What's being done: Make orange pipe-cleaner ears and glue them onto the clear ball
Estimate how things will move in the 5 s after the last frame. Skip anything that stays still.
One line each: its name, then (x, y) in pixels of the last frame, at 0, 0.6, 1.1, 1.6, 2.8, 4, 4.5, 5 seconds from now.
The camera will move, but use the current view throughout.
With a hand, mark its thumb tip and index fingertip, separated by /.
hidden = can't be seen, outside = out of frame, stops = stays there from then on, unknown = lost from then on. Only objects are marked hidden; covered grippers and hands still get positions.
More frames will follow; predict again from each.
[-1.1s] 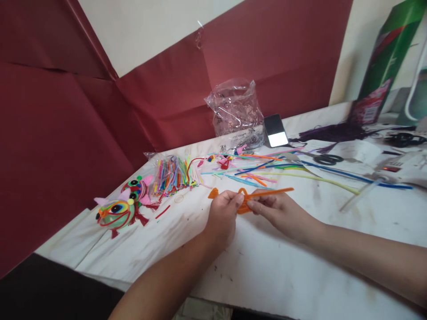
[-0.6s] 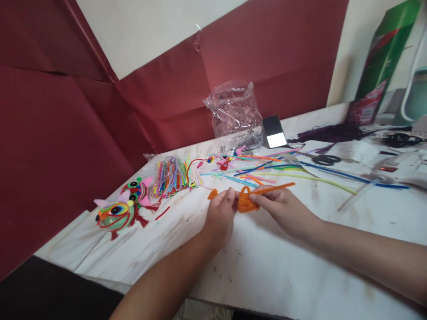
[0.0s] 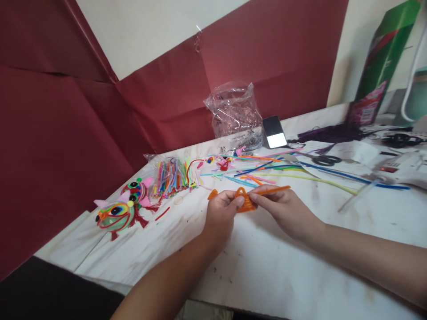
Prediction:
orange pipe-cleaner ear: (245, 202) (242, 202) (245, 205) (246, 207) (244, 206) (235, 199) (250, 204) (245, 207)
left hand: (243, 198)/(243, 199) (241, 199)/(239, 203) (247, 202)/(245, 204) (251, 204)/(249, 206) (241, 198)/(239, 201) (233, 189)/(230, 193) (247, 202)/(250, 199) (245, 201)/(242, 205)
right hand: (249, 195)/(247, 200) (247, 201)/(246, 209) (247, 200)/(248, 204) (248, 198)/(252, 204) (249, 197)/(249, 208) (248, 205)/(248, 213) (250, 194)/(254, 204) (253, 195)/(249, 201)

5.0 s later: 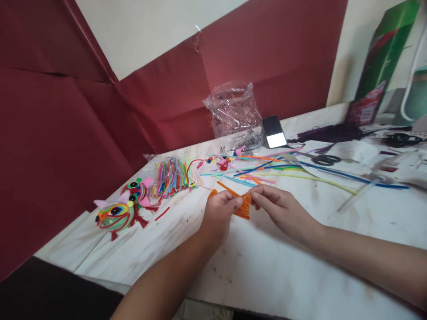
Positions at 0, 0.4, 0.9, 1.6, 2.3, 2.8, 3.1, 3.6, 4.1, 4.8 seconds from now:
orange pipe-cleaner ear: (244, 206) (251, 219) (248, 213) (244, 202) (241, 204) (247, 214) (243, 207) (241, 205) (246, 208) (247, 210)
left hand: (245, 200)/(241, 204) (254, 210)/(248, 212) (251, 205)/(246, 208) (242, 197)/(238, 198) (243, 199)/(239, 199) (249, 207)/(246, 208) (244, 202)/(241, 202) (241, 201)/(239, 201) (245, 203)/(244, 204) (245, 202)/(246, 205)
right hand: (252, 194)/(248, 200) (254, 204)/(244, 206) (257, 196)/(250, 202) (245, 199)/(249, 203) (243, 204)/(247, 206) (257, 194)/(245, 190) (255, 202)/(254, 209) (247, 207)/(249, 211) (251, 206)/(255, 214) (251, 208)/(256, 215)

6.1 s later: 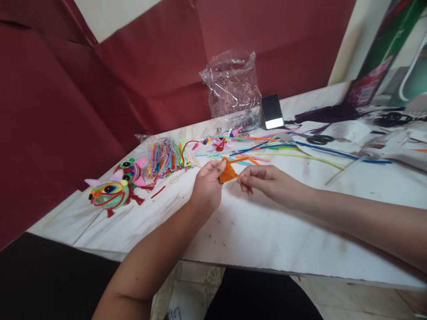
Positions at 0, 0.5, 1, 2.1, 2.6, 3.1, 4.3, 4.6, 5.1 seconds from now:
orange pipe-cleaner ear: (228, 172) (237, 174) (233, 172) (238, 176) (235, 176) (241, 178) (245, 177) (247, 179) (246, 183)
left hand: (227, 161)/(223, 167) (232, 162)/(233, 168) (230, 162)/(227, 168) (238, 170)/(235, 172) (238, 174)/(236, 176) (241, 173)/(238, 175) (244, 175)/(241, 175) stops
right hand: (240, 178)/(243, 185) (239, 179)/(250, 186) (242, 171)/(244, 179) (245, 166)/(245, 172) (241, 178)/(243, 184) (244, 169)/(246, 170) (244, 168)/(249, 176) (245, 167)/(250, 178) (248, 172)/(249, 182)

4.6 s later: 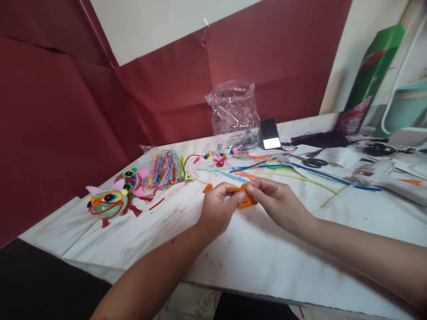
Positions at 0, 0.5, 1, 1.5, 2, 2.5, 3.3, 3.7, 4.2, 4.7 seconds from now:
orange pipe-cleaner ear: (246, 198) (246, 202) (246, 214) (240, 202) (242, 200) (238, 205) (245, 202) (246, 205) (239, 197) (242, 205)
left hand: (244, 195)/(243, 196) (245, 195)/(241, 195) (254, 206)/(249, 205) (239, 193)/(236, 194) (241, 195)/(241, 197) (240, 193)/(239, 195) (241, 197)/(243, 199) (241, 202)/(242, 205) (239, 192)/(236, 191) (242, 195)/(240, 197)
right hand: (245, 187)/(250, 198) (247, 192)/(248, 202) (252, 196)/(236, 196) (247, 195)/(249, 201) (245, 194)/(248, 202) (244, 198)/(243, 198) (245, 195)/(249, 200) (246, 200)/(249, 205) (246, 191)/(242, 194) (243, 197)/(246, 202)

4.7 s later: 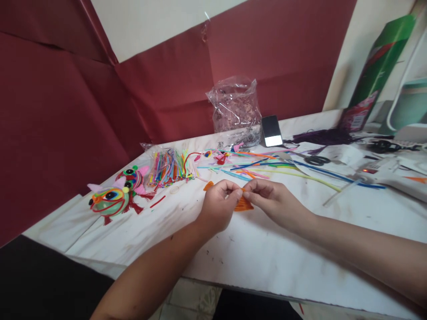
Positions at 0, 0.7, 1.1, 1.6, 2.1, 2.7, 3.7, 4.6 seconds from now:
orange pipe-cleaner ear: (243, 202) (233, 194) (240, 182) (244, 186) (247, 185) (245, 186) (263, 183) (251, 201)
orange pipe-cleaner ear: (208, 187) (208, 187) (208, 187) (208, 187) (208, 187) (208, 187) (208, 187) (235, 200)
left hand: (243, 192)/(241, 194) (232, 180)/(229, 186) (237, 182)/(236, 186) (241, 188)/(240, 194) (241, 193)/(241, 190) (240, 192)/(238, 190) (206, 173)/(208, 172) (229, 191)/(225, 192)
right hand: (244, 194)/(247, 200) (246, 181)/(242, 193) (243, 184)/(249, 194) (245, 182)/(249, 193) (247, 181)/(255, 192) (244, 184)/(251, 193) (258, 174)/(268, 178) (253, 190)/(252, 192)

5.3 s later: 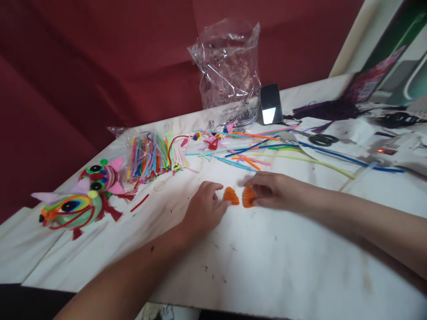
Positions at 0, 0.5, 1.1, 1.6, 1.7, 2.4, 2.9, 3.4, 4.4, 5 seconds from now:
orange pipe-cleaner ear: (249, 197) (248, 196) (249, 195) (256, 196) (255, 200) (246, 198) (236, 195) (242, 210) (234, 198) (234, 196)
orange pipe-cleaner ear: (231, 196) (230, 195) (231, 196) (232, 195) (232, 195) (235, 198) (233, 196) (234, 204) (229, 197) (229, 197)
left hand: (227, 203)/(224, 190) (229, 205)/(232, 183) (230, 208)/(235, 187) (235, 210)/(235, 209) (239, 214)/(237, 216) (239, 207)/(232, 206) (237, 204)/(231, 201) (245, 210)/(236, 199) (236, 202)/(231, 203) (239, 202)/(238, 204)
right hand: (256, 200)/(244, 190) (250, 202)/(237, 187) (254, 195)/(241, 186) (246, 195)/(252, 193) (245, 201)/(252, 197) (247, 186)/(250, 201) (244, 207)/(250, 212) (243, 215)/(247, 220) (240, 212)/(253, 217) (242, 205)/(247, 214)

